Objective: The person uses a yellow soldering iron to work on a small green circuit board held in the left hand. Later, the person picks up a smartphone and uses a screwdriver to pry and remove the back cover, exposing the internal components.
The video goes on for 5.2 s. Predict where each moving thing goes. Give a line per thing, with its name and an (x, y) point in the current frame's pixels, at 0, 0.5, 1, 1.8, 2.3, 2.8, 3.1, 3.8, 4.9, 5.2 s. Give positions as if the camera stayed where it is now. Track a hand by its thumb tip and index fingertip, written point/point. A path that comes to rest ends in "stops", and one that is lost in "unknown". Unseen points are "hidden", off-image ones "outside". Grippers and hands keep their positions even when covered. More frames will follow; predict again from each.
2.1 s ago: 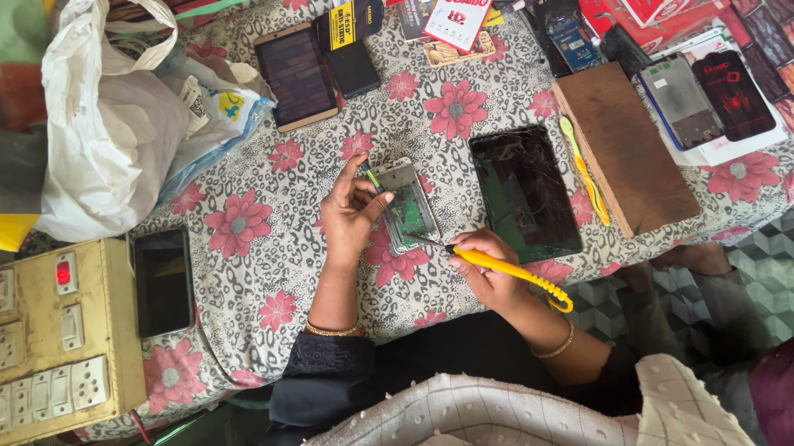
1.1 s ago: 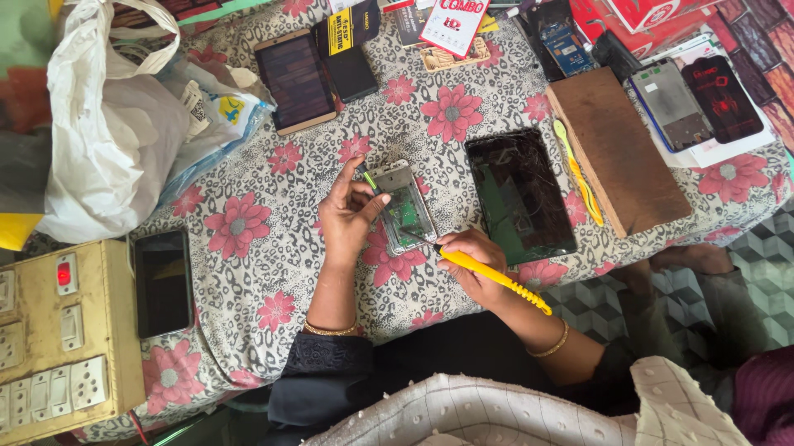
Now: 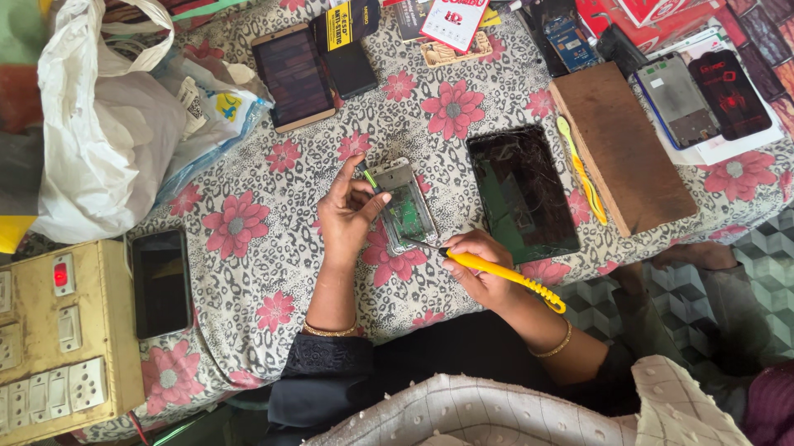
yellow soldering iron: (486, 266) (493, 265) (508, 264) (501, 261) (504, 258) (499, 259) (499, 259) (498, 257) (492, 258) (489, 258)
right hand: (445, 265)/(456, 250) (457, 261)/(468, 251) (472, 253)/(484, 245) (464, 254)/(478, 243) (467, 252)/(479, 242) (463, 252)/(473, 240) (464, 251)/(476, 238) (464, 250)/(474, 238) (456, 252)/(466, 239) (453, 252)/(461, 240)

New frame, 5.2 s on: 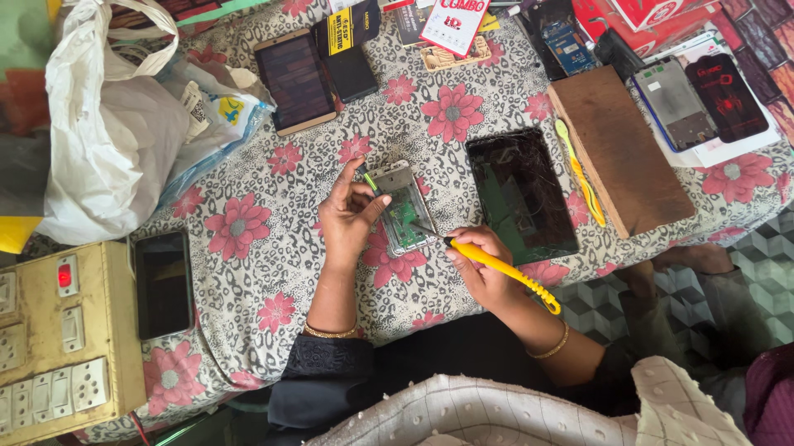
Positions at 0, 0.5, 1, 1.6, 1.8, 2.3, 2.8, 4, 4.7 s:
yellow soldering iron: (488, 260) (483, 263) (481, 259) (470, 262) (469, 262) (470, 259) (482, 266) (466, 206) (478, 193)
small green screwdriver: (371, 186) (372, 185) (372, 185) (372, 185) (371, 185) (371, 185) (372, 184) (354, 182) (350, 182)
left hand: (390, 199)/(361, 158) (389, 201)/(361, 160) (389, 201)/(363, 160) (389, 201)/(363, 161) (389, 201)/(362, 160) (389, 201)/(361, 160) (389, 200)/(362, 159) (371, 192)/(339, 156) (366, 191)/(331, 155)
right hand: (451, 254)/(460, 242) (446, 257)/(458, 243) (447, 251)/(459, 239) (439, 246)/(442, 232) (437, 246)/(440, 231) (437, 244)/(442, 226) (449, 249)/(454, 238) (429, 203)/(428, 196) (440, 190)/(441, 188)

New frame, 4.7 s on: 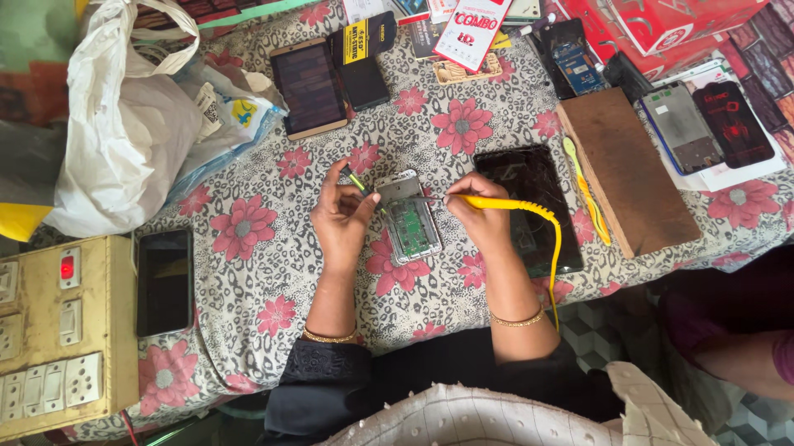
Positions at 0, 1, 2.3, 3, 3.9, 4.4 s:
left hand: (377, 197)/(345, 160) (377, 199)/(343, 161) (367, 195)/(341, 163) (354, 191)/(323, 169) (359, 191)/(332, 168) (359, 190)/(333, 168)
right hand: (449, 199)/(451, 197) (439, 199)/(442, 198) (434, 196)/(449, 201) (435, 199)/(449, 198) (437, 208)/(444, 199) (434, 209)/(442, 202)

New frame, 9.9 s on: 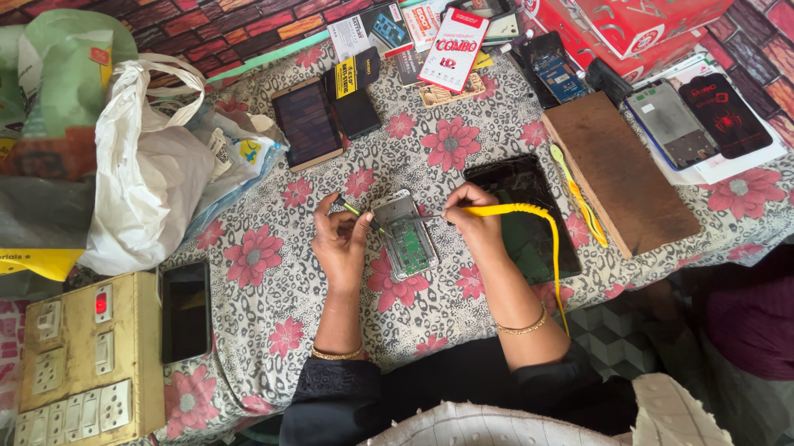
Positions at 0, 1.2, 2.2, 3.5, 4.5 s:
yellow soldering iron: (484, 211) (474, 216) (473, 210) (472, 224) (476, 224)
right hand: (446, 210)/(449, 208) (432, 219)/(439, 215) (437, 216)/(440, 204) (446, 233)/(444, 219) (447, 236)/(446, 220)

